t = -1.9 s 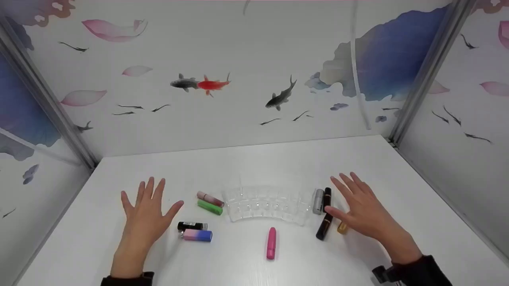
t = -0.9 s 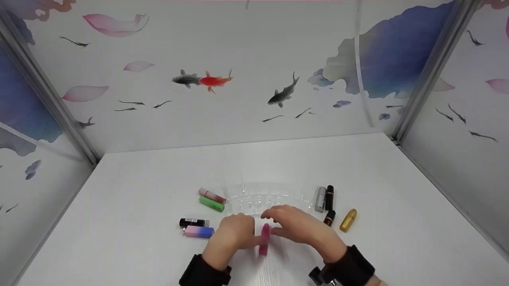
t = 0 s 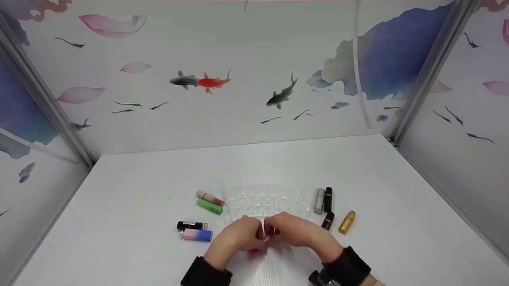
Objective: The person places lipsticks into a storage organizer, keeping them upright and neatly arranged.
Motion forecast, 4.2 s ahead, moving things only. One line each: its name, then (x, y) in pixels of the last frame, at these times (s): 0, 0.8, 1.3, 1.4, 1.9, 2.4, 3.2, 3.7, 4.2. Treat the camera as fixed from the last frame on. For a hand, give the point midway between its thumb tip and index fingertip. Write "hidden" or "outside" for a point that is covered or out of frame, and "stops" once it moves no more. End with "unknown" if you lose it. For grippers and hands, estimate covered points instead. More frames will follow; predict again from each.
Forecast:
hot pink lipstick: (261, 245) (298, 198) (305, 198) (306, 199) (303, 204) (303, 209) stops
left hand: (267, 245) (300, 200) (304, 204) (304, 204) (303, 208) (304, 212) (304, 214) (304, 209) (320, 228)
right hand: (273, 237) (303, 195) (308, 194) (308, 194) (306, 200) (306, 204) (306, 204) (318, 201) (335, 211)

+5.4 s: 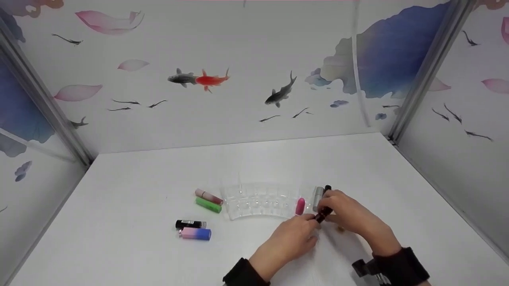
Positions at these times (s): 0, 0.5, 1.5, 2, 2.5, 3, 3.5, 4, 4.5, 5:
black lipstick with gold band: (322, 215) (320, 206) (307, 182) (307, 186) (307, 191) stops
left hand: (319, 232) (314, 216) (308, 191) (308, 199) (308, 202) (307, 205) (307, 206) (307, 206) (309, 200) (327, 222)
right hand: (325, 217) (322, 208) (315, 179) (314, 181) (312, 186) (310, 188) (309, 190) (310, 190) (325, 189) (342, 200)

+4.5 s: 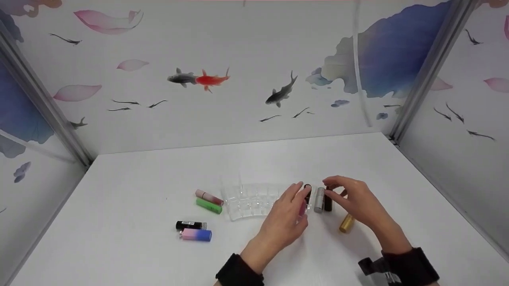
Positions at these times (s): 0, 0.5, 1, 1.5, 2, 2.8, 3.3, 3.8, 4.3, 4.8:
gold lipstick: (347, 223) (347, 223) (349, 220) (347, 221) (344, 217) (319, 190) (306, 179) (299, 183) (297, 186) (297, 188)
left hand: (310, 201) (329, 223) (349, 240) (351, 249) (342, 232) (318, 193) (309, 181) (302, 179) (302, 183) (301, 186)
right hand: (326, 189) (343, 201) (355, 213) (351, 222) (342, 222) (321, 191) (312, 178) (303, 180) (304, 182) (303, 184)

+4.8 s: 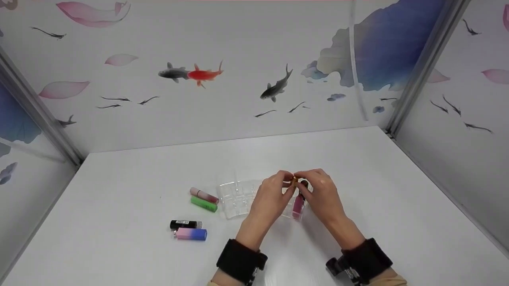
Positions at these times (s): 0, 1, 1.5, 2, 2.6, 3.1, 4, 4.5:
left hand: (297, 182) (298, 186) (298, 186) (296, 184) (309, 183) (329, 216) (322, 220) (321, 222)
right hand: (299, 180) (298, 184) (298, 184) (307, 178) (328, 178) (325, 193) (321, 205) (319, 208)

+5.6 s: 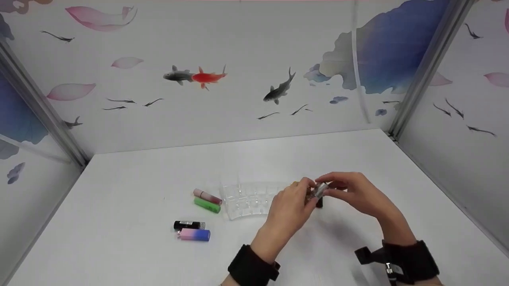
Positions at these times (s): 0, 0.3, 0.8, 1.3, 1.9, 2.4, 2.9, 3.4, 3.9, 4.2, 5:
silver lipstick: (320, 191) (317, 188) (303, 186) (292, 190) (291, 199) stops
left hand: (319, 194) (318, 190) (310, 183) (299, 182) (294, 190) (294, 192) (294, 194) (293, 195) (291, 195) (291, 196) (302, 190)
right hand: (322, 188) (324, 185) (312, 182) (302, 184) (297, 192) (296, 194) (296, 196) (295, 197) (296, 197) (296, 198) (320, 182)

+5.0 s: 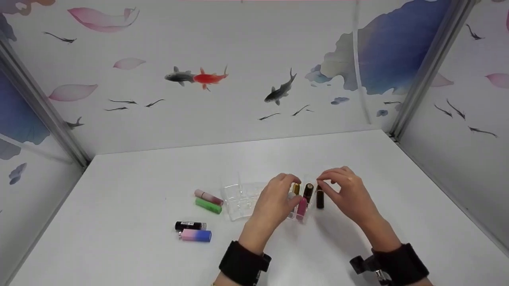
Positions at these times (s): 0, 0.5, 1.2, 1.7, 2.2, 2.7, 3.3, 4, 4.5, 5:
black lipstick with gold band: (320, 197) (320, 197) (320, 195) (324, 201) (332, 207) (331, 197) (319, 189) (309, 184) (299, 180) (286, 179)
left hand: (303, 191) (330, 203) (330, 225) (333, 223) (328, 221) (324, 206) (318, 194) (315, 184) (305, 179) (293, 173)
right hand: (321, 183) (338, 187) (327, 195) (327, 199) (329, 212) (324, 204) (323, 189) (318, 185) (309, 180) (298, 178)

